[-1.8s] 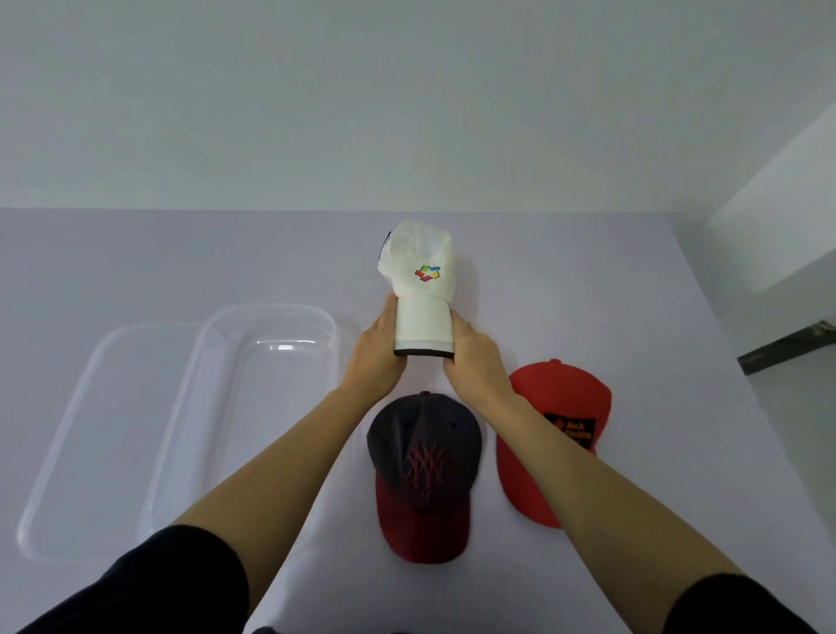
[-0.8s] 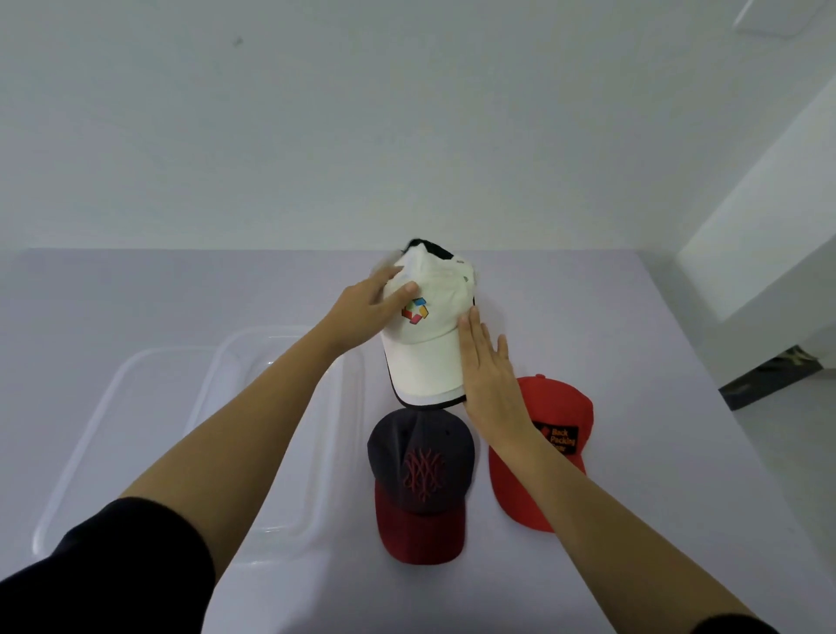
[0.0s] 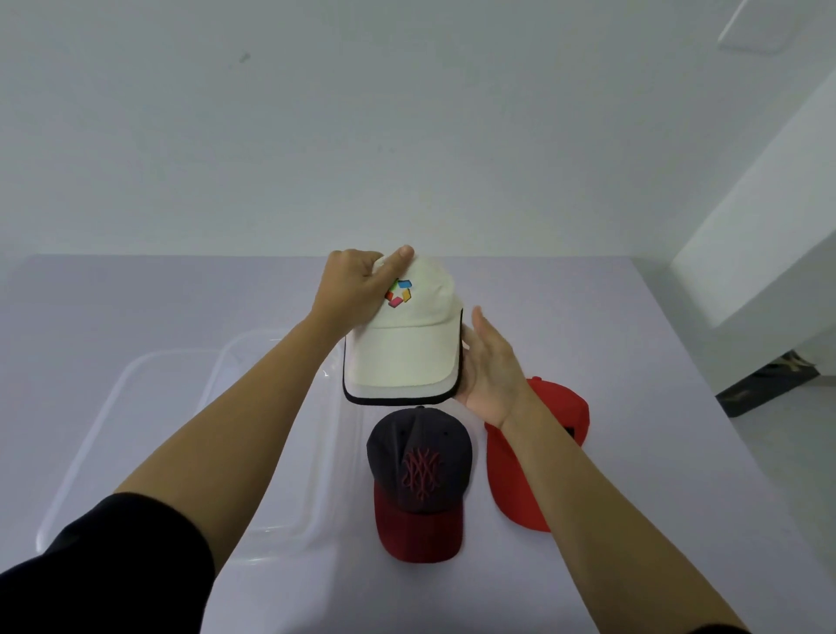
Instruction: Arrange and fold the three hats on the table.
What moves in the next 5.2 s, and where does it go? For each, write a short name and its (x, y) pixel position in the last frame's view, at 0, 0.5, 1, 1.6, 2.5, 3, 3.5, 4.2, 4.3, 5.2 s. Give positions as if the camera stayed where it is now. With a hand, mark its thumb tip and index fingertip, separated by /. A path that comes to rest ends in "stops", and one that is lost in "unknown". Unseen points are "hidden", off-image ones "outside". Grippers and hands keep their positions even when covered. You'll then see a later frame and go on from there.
white cap with colorful logo: (404, 324) (439, 309) (437, 304) (426, 321) (437, 325) (435, 326) (438, 332) (433, 328) (432, 326) (427, 332)
left hand: (405, 248)/(367, 292) (400, 302)/(420, 322) (401, 305)/(401, 297) (393, 289)/(399, 285) (416, 284)/(400, 306) (422, 293)/(407, 294) (422, 293)/(400, 312) (434, 265)/(410, 306) (432, 261)/(412, 300) (438, 252)/(414, 278)
right hand: (467, 308)/(426, 317) (476, 316)/(452, 306) (471, 323)/(451, 316) (468, 332)/(452, 327) (475, 327)/(461, 322) (467, 326)/(459, 318) (456, 336)/(457, 322) (447, 334)/(454, 315) (447, 335)/(453, 314) (439, 339)/(447, 314)

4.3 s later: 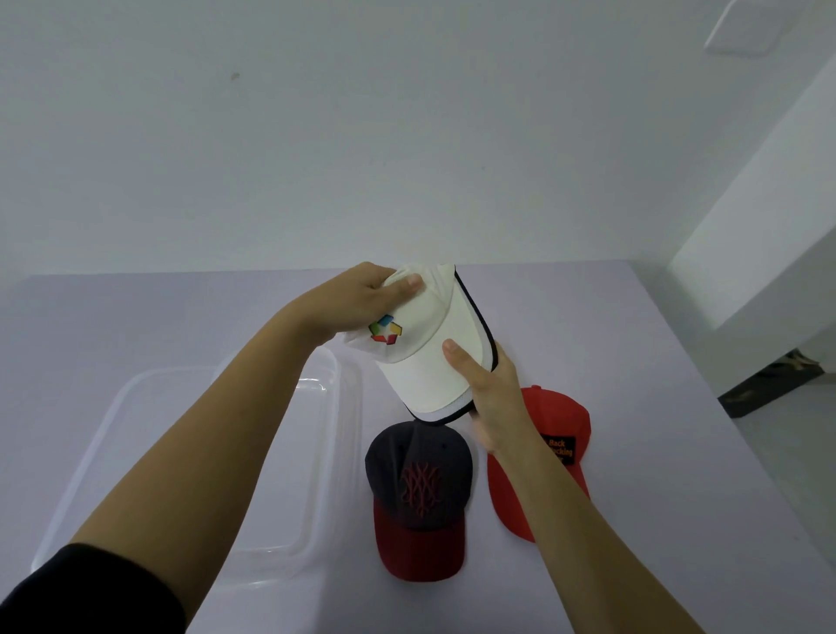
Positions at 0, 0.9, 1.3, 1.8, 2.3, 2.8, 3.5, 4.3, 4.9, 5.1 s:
white cap with colorful logo: (425, 340) (420, 347) (418, 349) (422, 333) (412, 331) (430, 309) (415, 346) (414, 352) (420, 349) (420, 349)
left hand: (421, 275)/(403, 315) (428, 265)/(404, 292) (434, 266)/(406, 283) (412, 271)/(401, 295) (396, 253)/(370, 288) (361, 284)/(370, 297) (393, 373)/(396, 364) (387, 368)/(376, 361) (510, 388)/(503, 401) (506, 394)/(511, 414)
right hand: (439, 349)/(446, 327) (432, 353)/(440, 327) (429, 355)/(435, 332) (463, 346)/(444, 334) (449, 339)/(434, 328) (462, 327)/(452, 315) (437, 363)/(438, 378) (435, 358)/(449, 352) (588, 400)/(569, 406) (588, 405)/(567, 407)

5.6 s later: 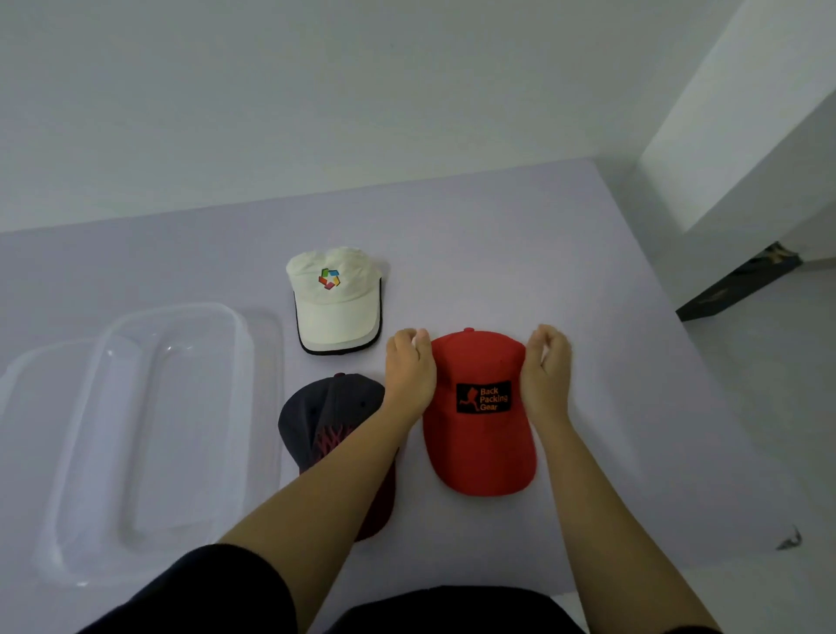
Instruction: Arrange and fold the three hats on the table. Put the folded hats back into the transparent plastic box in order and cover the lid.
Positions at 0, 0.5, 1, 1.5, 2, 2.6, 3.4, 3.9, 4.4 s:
dark gray cap with maroon brim: (332, 443) (342, 454) (343, 453) (351, 456) (364, 421) (342, 389) (325, 406) (290, 401) (131, 404)
left hand: (420, 333)/(420, 345) (311, 419)/(271, 409) (306, 417)/(313, 424) (305, 412)/(322, 413) (308, 392)/(350, 408) (285, 370)/(326, 366) (256, 290)/(278, 341) (193, 270)/(232, 300) (79, 434)/(128, 416)
right hand: (538, 332)/(535, 329) (350, 451)/(395, 408) (350, 449)/(376, 417) (381, 419)/(380, 408) (406, 382)/(389, 371) (356, 425)/(341, 391) (335, 459)/(337, 403) (297, 452)/(306, 398) (86, 462)/(144, 410)

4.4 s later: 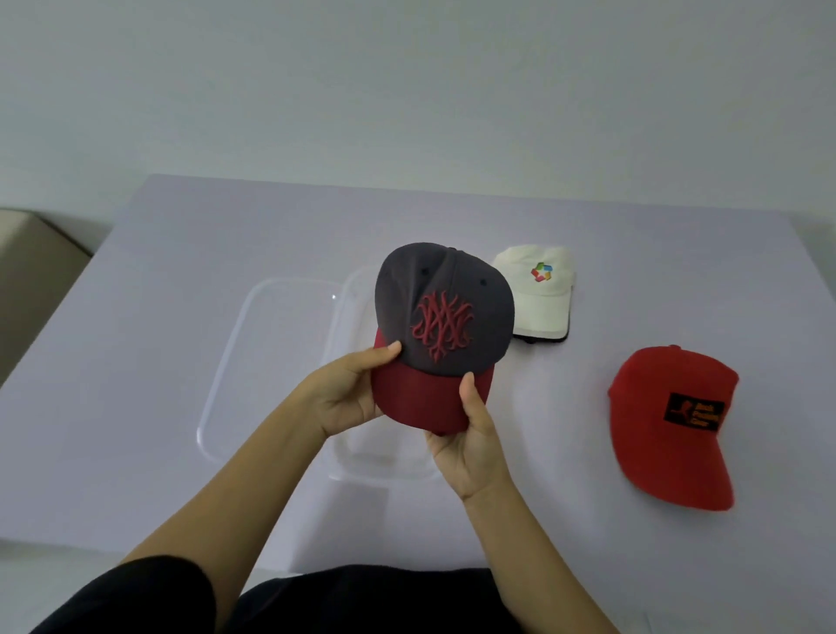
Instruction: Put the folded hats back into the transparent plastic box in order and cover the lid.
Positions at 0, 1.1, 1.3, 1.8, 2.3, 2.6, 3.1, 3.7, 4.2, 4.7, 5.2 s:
dark gray cap with maroon brim: (440, 336) (391, 392) (390, 393) (389, 398) (393, 400) (393, 400) (393, 400) (393, 400) (393, 400) (384, 404) (388, 405)
red cap with black patch: (674, 422) (674, 422) (674, 422) (674, 422) (674, 422) (674, 422) (675, 417) (558, 300) (374, 222) (406, 313) (412, 324)
left hand: (409, 350)/(423, 346) (337, 387)/(322, 342) (340, 391)/(321, 342) (343, 392)/(322, 343) (506, 339)/(487, 297) (657, 379)/(616, 349) (706, 398)/(688, 387) (550, 269)/(555, 267) (353, 205)/(359, 202) (391, 306)/(384, 311) (387, 305)/(392, 319)
right hand: (462, 369)/(445, 344) (398, 424)/(440, 434) (366, 402)/(437, 374) (351, 421)/(419, 352) (524, 406)/(580, 365) (648, 450)/(746, 425) (653, 467)/(721, 434) (510, 377)/(600, 310) (366, 397)/(439, 316) (371, 423)/(429, 335) (426, 340)/(457, 316)

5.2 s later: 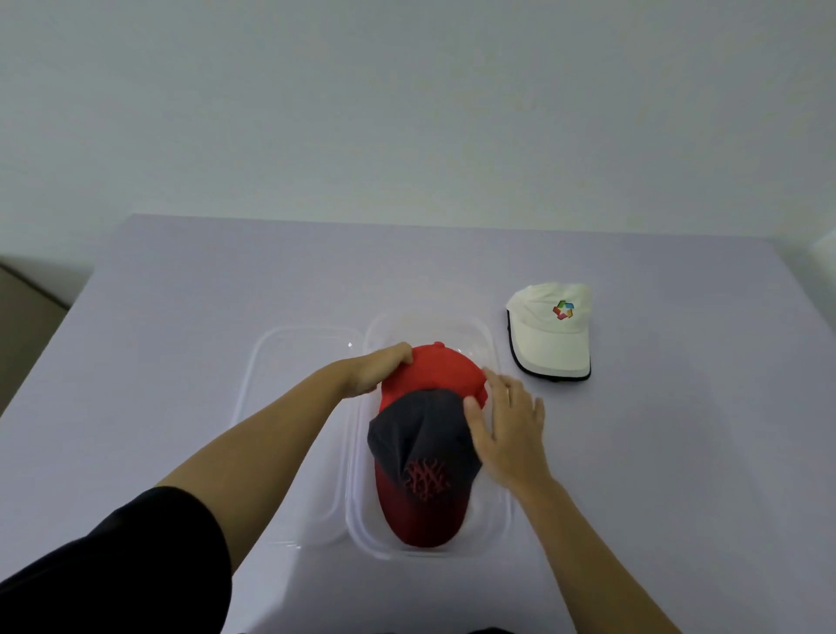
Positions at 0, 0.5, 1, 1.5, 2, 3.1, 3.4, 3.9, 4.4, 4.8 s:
white cap with colorful logo: (550, 331) (550, 331) (550, 331) (550, 331) (550, 331) (554, 301) (464, 269) (440, 294) (448, 338) (461, 341)
red cap with black patch: (434, 373) (437, 374) (433, 372) (442, 367) (434, 372) (434, 372) (434, 372) (415, 373) (417, 387) (421, 390)
left hand: (413, 359)/(417, 372) (413, 366)/(415, 351) (399, 409)/(385, 412) (405, 390)/(393, 399) (505, 318)/(489, 281) (558, 282)/(531, 290) (464, 249)/(442, 259) (438, 291)/(413, 298) (447, 342)/(426, 343) (451, 353)/(421, 348)
right hand: (463, 399)/(485, 366) (453, 395)/(470, 380) (469, 405)/(474, 410) (469, 413)/(479, 414) (535, 380)/(565, 354) (534, 347)/(588, 300) (444, 390)/(495, 308) (432, 458)/(436, 356) (432, 470)/(431, 369) (433, 474)/(432, 375)

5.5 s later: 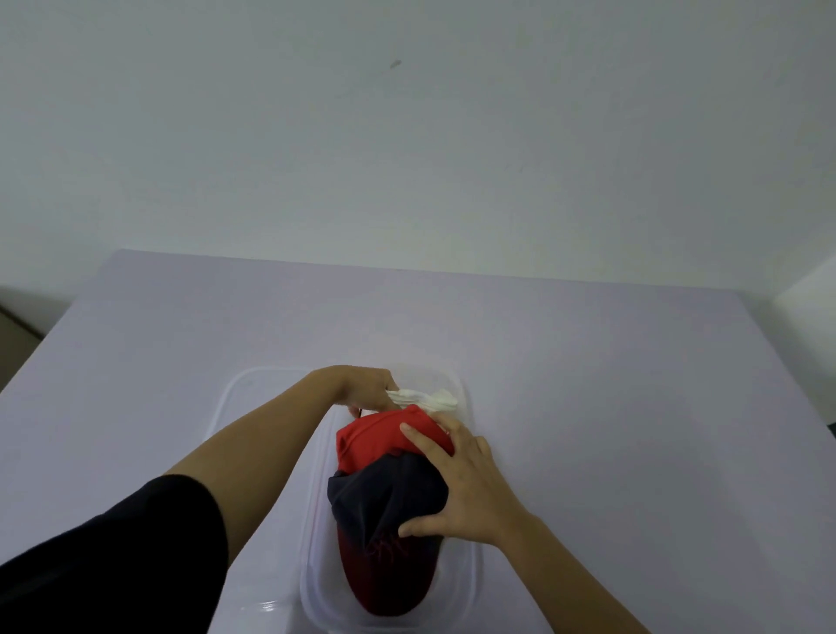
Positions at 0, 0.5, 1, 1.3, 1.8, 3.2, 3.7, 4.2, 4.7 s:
white cap with colorful logo: (422, 400) (416, 388) (400, 385) (400, 385) (400, 385) (400, 385) (400, 385) (400, 385) (445, 289)
dark gray cap with maroon brim: (388, 531) (393, 514) (391, 517) (393, 522) (391, 521) (390, 519) (390, 519) (390, 519) (441, 387)
red cap with black patch: (388, 435) (389, 416) (396, 416) (400, 413) (398, 411) (394, 413) (394, 413) (394, 413) (443, 309)
transparent plastic lid: (261, 489) (261, 489) (261, 489) (261, 489) (261, 489) (394, 491) (393, 491) (395, 488) (443, 363)
transparent plastic box: (392, 501) (392, 501) (392, 501) (392, 501) (392, 501) (392, 501) (392, 501) (396, 493) (441, 374)
left hand: (404, 414)/(389, 422) (390, 387)/(391, 387) (353, 407)/(348, 387) (374, 438)/(358, 410) (351, 436)/(338, 404) (337, 471)/(313, 447) (331, 478)/(324, 443) (335, 478)/(326, 443) (390, 353)/(384, 334)
right hand: (397, 527)/(401, 419) (402, 498)/(405, 401) (412, 440)/(434, 398) (412, 444)/(436, 408) (425, 456)/(444, 418) (459, 464)/(477, 441) (458, 467)/(471, 445) (456, 467)/(472, 446) (494, 350)/(505, 341)

